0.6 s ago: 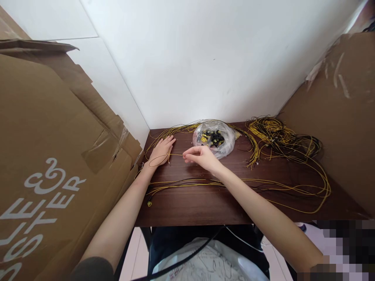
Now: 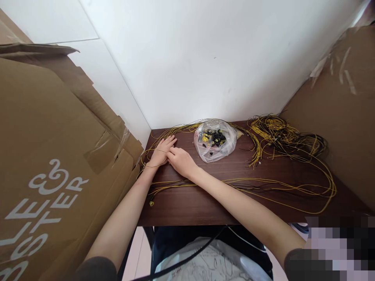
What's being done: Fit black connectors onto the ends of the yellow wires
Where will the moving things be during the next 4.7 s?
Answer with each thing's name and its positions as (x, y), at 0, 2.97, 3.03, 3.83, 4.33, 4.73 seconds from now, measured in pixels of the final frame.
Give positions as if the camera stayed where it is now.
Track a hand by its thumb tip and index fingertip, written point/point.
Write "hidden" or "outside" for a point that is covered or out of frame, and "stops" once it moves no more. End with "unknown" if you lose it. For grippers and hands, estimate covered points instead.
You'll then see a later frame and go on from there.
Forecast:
yellow wire: (157, 150) (234, 167) (234, 167) (202, 164) (208, 169) (208, 169)
right hand: (170, 157)/(168, 158) (286, 150)/(292, 144) (279, 149)/(286, 144) (210, 170)/(212, 168) (215, 170)/(216, 172) (215, 169)/(216, 171)

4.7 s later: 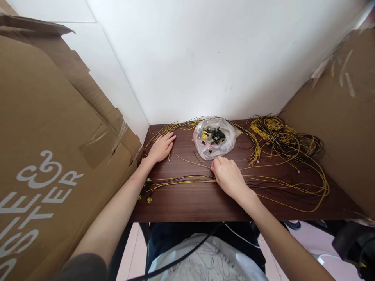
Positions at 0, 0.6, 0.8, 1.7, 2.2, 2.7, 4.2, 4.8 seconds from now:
yellow wire: (206, 167) (253, 167) (254, 168) (249, 168) (221, 166) (244, 164) (212, 174) (220, 177)
left hand: (172, 143)/(177, 137) (166, 138)/(177, 135) (185, 140)/(190, 142) (210, 159)/(209, 167) (207, 157)/(209, 165) (196, 144)/(197, 147) (197, 146)/(198, 148) (200, 149)/(200, 151)
right hand: (214, 167)/(215, 169) (219, 160)/(220, 164) (221, 159)/(222, 164) (204, 152)/(204, 154) (201, 142)/(202, 145) (198, 154)/(198, 157) (201, 153)/(200, 156) (201, 152)/(200, 154)

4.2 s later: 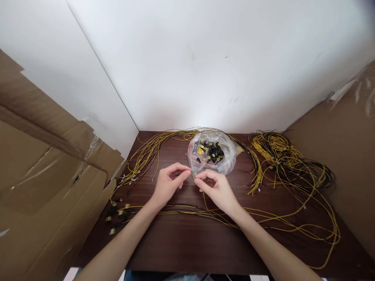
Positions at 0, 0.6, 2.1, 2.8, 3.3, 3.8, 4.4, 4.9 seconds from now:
yellow wire: (206, 205) (215, 210) (223, 212) (222, 212) (220, 212) (219, 212) (223, 216) (222, 216)
left hand: (191, 172)/(192, 173) (194, 175)/(194, 177) (195, 176)/(194, 178) (194, 174)/(196, 179) (196, 176)/(195, 180) (197, 176)/(196, 179) (195, 177)/(195, 177) (196, 179)/(196, 180)
right hand: (195, 180)/(194, 182) (196, 179)/(193, 180) (198, 178)/(196, 179) (199, 177)/(197, 179) (196, 179)/(196, 181) (196, 180)/(195, 181) (199, 178)/(197, 179) (198, 179)/(197, 172)

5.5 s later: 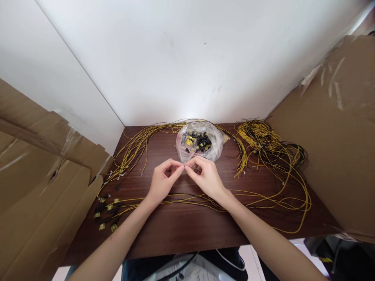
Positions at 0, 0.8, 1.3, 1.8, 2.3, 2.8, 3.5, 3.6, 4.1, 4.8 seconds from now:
yellow wire: (210, 200) (209, 198) (209, 198) (216, 196) (210, 189) (211, 191) (213, 194) (213, 194) (211, 193) (210, 193)
small black connector: hidden hidden (199, 150) (183, 163) (184, 165) stops
right hand: (188, 168)/(186, 170) (202, 152)/(199, 155) (200, 152)/(196, 154) (188, 167)/(185, 167) (190, 162)/(189, 162) (187, 168)/(187, 167) (186, 168)/(187, 168) (186, 169)/(187, 169) (185, 169)/(189, 162) (185, 169)/(191, 164)

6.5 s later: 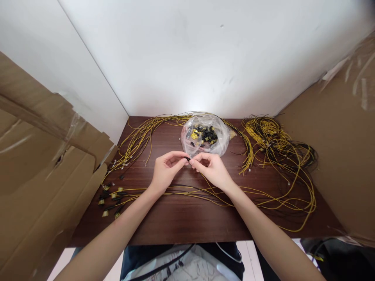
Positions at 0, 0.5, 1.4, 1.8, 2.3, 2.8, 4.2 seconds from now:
yellow wire: (209, 185) (209, 186) (208, 186) (208, 187) (210, 190) (211, 191) (216, 193)

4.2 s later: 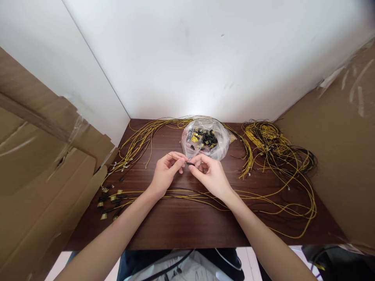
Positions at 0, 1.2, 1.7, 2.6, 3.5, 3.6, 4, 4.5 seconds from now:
yellow wire: (216, 197) (240, 188) (246, 179) (251, 180) (247, 183) stops
small black connector: (189, 163) (191, 164) (187, 164) (188, 161) (183, 156) stops
left hand: (187, 159)/(185, 163) (187, 160)/(184, 175) (185, 158)/(182, 175) (189, 164)/(189, 160) stops

